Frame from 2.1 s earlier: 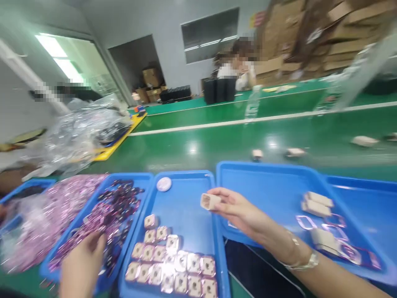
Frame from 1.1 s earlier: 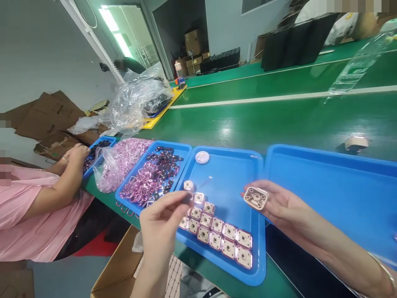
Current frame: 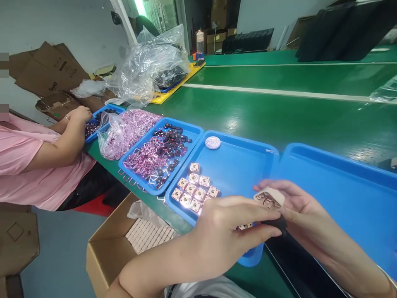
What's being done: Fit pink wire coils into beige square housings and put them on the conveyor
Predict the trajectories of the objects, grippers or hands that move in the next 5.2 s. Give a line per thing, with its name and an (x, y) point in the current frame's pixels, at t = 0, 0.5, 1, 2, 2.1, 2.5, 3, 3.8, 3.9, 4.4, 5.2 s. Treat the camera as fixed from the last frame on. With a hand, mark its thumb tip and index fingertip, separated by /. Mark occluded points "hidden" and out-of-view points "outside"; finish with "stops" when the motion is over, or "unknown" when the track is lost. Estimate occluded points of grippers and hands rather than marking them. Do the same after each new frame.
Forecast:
beige square housing: (269, 199) (264, 200) (259, 202) (265, 198) (263, 199) (264, 200) (264, 205) (330, 132) (355, 145) stops
beige square housing: (195, 167) (195, 167) (195, 167) (195, 167) (195, 167) (195, 167) (195, 167) (195, 167) (195, 167) (205, 164) (250, 178)
black component with pink wires: (277, 223) (264, 211) (284, 239) (257, 202) (256, 202) (258, 203) hidden hidden hidden hidden hidden
left hand: (284, 237)/(287, 219) (269, 220)/(273, 208) (281, 240)/(289, 236) (250, 210)/(261, 206) (249, 211)/(262, 208) (248, 212)/(262, 212) (254, 215)/(257, 218) (162, 171)/(162, 166) (160, 167)/(161, 162) (169, 151)/(166, 149) (243, 205)/(211, 215)
right hand: (272, 201)/(265, 186) (270, 203)/(257, 188) (265, 201)/(253, 187) (264, 204)/(253, 187) (263, 205)/(252, 188) (263, 206)/(252, 188) (263, 213)/(251, 193) (299, 126)/(314, 125) (262, 131)/(264, 127) (198, 165)/(200, 164) (259, 176)/(254, 165)

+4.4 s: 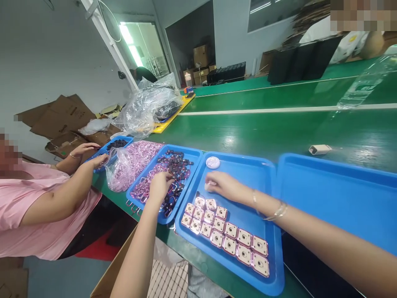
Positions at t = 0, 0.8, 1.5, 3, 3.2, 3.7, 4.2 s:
beige square housing: (211, 185) (252, 194) (253, 196) (243, 202) (242, 203) (243, 194) (243, 197)
black component with pink wires: hidden (250, 230) (244, 210) (239, 194) (242, 192) (255, 219) (244, 203)
left hand: (175, 175)/(172, 174) (249, 221)/(223, 234) (243, 203)/(225, 215) (239, 191)/(239, 193) (241, 198)/(246, 193) (247, 213)/(260, 218) (241, 207)/(251, 201)
right hand: (204, 186)/(206, 185) (259, 191)/(254, 182) (256, 193)/(254, 185) (254, 194)/(240, 192) (254, 194)/(240, 192) (250, 192)/(243, 186) (252, 194)/(240, 186)

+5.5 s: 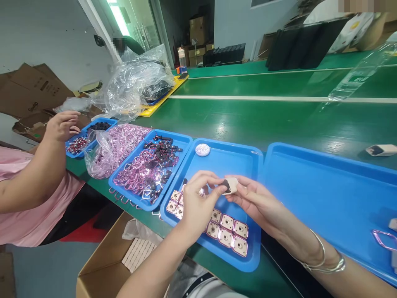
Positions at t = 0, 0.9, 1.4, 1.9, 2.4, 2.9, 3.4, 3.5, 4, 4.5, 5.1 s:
beige square housing: (230, 185) (283, 135) (319, 129) stops
beige square housing: hidden (207, 199) (206, 198) (234, 184) (236, 199) (234, 196) (234, 194) (235, 193) (234, 192) (230, 193) (225, 197)
black component with pink wires: hidden hidden hidden (169, 161) (223, 201) (222, 202) (225, 206) (222, 204) (221, 205) (218, 203) (222, 201)
left hand: (226, 185)/(226, 185) (169, 186)/(166, 179) (148, 165)/(147, 160) (171, 166)/(167, 153) (223, 203)/(230, 189) (222, 207)/(224, 193) (224, 209)/(231, 198) (222, 207)/(229, 196) (219, 209)/(226, 198) (228, 211)/(222, 197) (223, 203)/(230, 198)
right hand: (233, 183)/(225, 180) (277, 121)/(275, 124) (202, 203)/(196, 196) (239, 176)/(233, 174) (231, 189)/(220, 186) (231, 188)/(222, 186) (230, 186)/(222, 186) (230, 186)/(223, 185) (231, 186)/(224, 182) (237, 189)/(228, 180) (227, 194)/(221, 187)

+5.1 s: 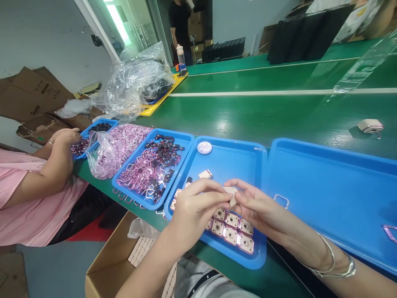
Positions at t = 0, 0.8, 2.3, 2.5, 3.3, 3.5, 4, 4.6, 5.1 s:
beige square housing: (231, 195) (237, 196) hidden (317, 126) stops
beige square housing: (246, 226) (246, 226) (246, 226) (246, 226) (259, 204) (264, 186) (252, 190) (251, 190) (254, 198)
black component with pink wires: hidden hidden hidden hidden hidden hidden hidden (169, 170) (240, 197)
left hand: (228, 201)/(235, 196) (228, 197)/(232, 198) (182, 197)/(185, 193) (168, 204)/(170, 198) (148, 156)/(145, 154) (144, 152)/(140, 153) (150, 154)/(147, 151) (167, 174)/(171, 174) (233, 201)/(243, 194)

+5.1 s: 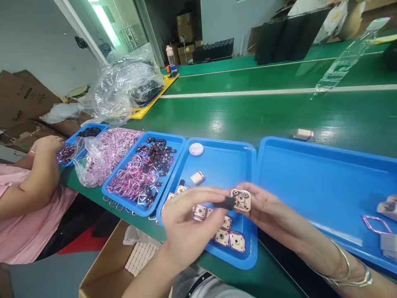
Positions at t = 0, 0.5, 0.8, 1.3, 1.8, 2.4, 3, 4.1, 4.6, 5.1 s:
beige square housing: (241, 201) (238, 205) (238, 204) (237, 204) (233, 206) (231, 208) (229, 212) (226, 232) (221, 212) (247, 179)
black component with pink wires: (226, 203) (226, 208) (228, 204) (223, 202) (231, 212) (226, 213) (232, 212) (232, 234) (229, 211) hidden
left hand: (220, 206)/(227, 200) (222, 213)/(228, 205) (222, 207)/(230, 201) (218, 206)/(224, 200) (226, 212)/(235, 210) (226, 213)/(231, 209) (228, 217)/(233, 211) (247, 260)/(236, 210) (233, 257)/(214, 190) (138, 200)/(137, 191)
right hand: (245, 195)/(235, 190) (244, 198)/(234, 193) (244, 198)/(233, 193) (244, 199)/(233, 194) (241, 200)/(232, 195) (242, 200)/(232, 196) (240, 201)/(228, 196) (245, 222)/(228, 210) (243, 201)/(237, 192) unknown

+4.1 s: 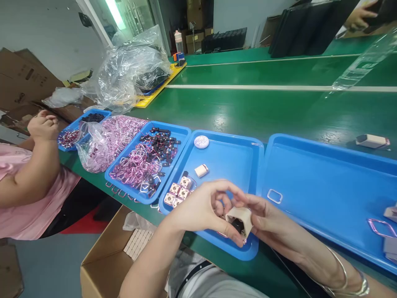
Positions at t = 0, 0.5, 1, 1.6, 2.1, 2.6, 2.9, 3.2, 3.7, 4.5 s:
beige square housing: (239, 221) (235, 201) (267, 168) (311, 121) stops
beige square housing: (202, 171) (202, 171) (202, 171) (210, 185) (233, 180) (232, 187) (232, 188) (231, 190) (238, 191) (240, 194)
black component with pink wires: (238, 225) (235, 203) hidden hidden hidden hidden hidden hidden hidden hidden
black component with pink wires: hidden hidden hidden hidden (144, 176) (149, 188) (152, 187) (129, 177) (194, 187) (229, 202)
left hand: (252, 250)/(242, 202) (237, 247)/(220, 181) (141, 187)/(140, 179) (152, 155)/(149, 152) (143, 172)/(139, 172) (148, 188)/(150, 184) (151, 188)/(154, 183) (129, 175)/(133, 173) (191, 185)/(198, 181) (257, 216)/(228, 208)
right hand: (253, 214)/(234, 202) (251, 193)/(245, 184) unknown

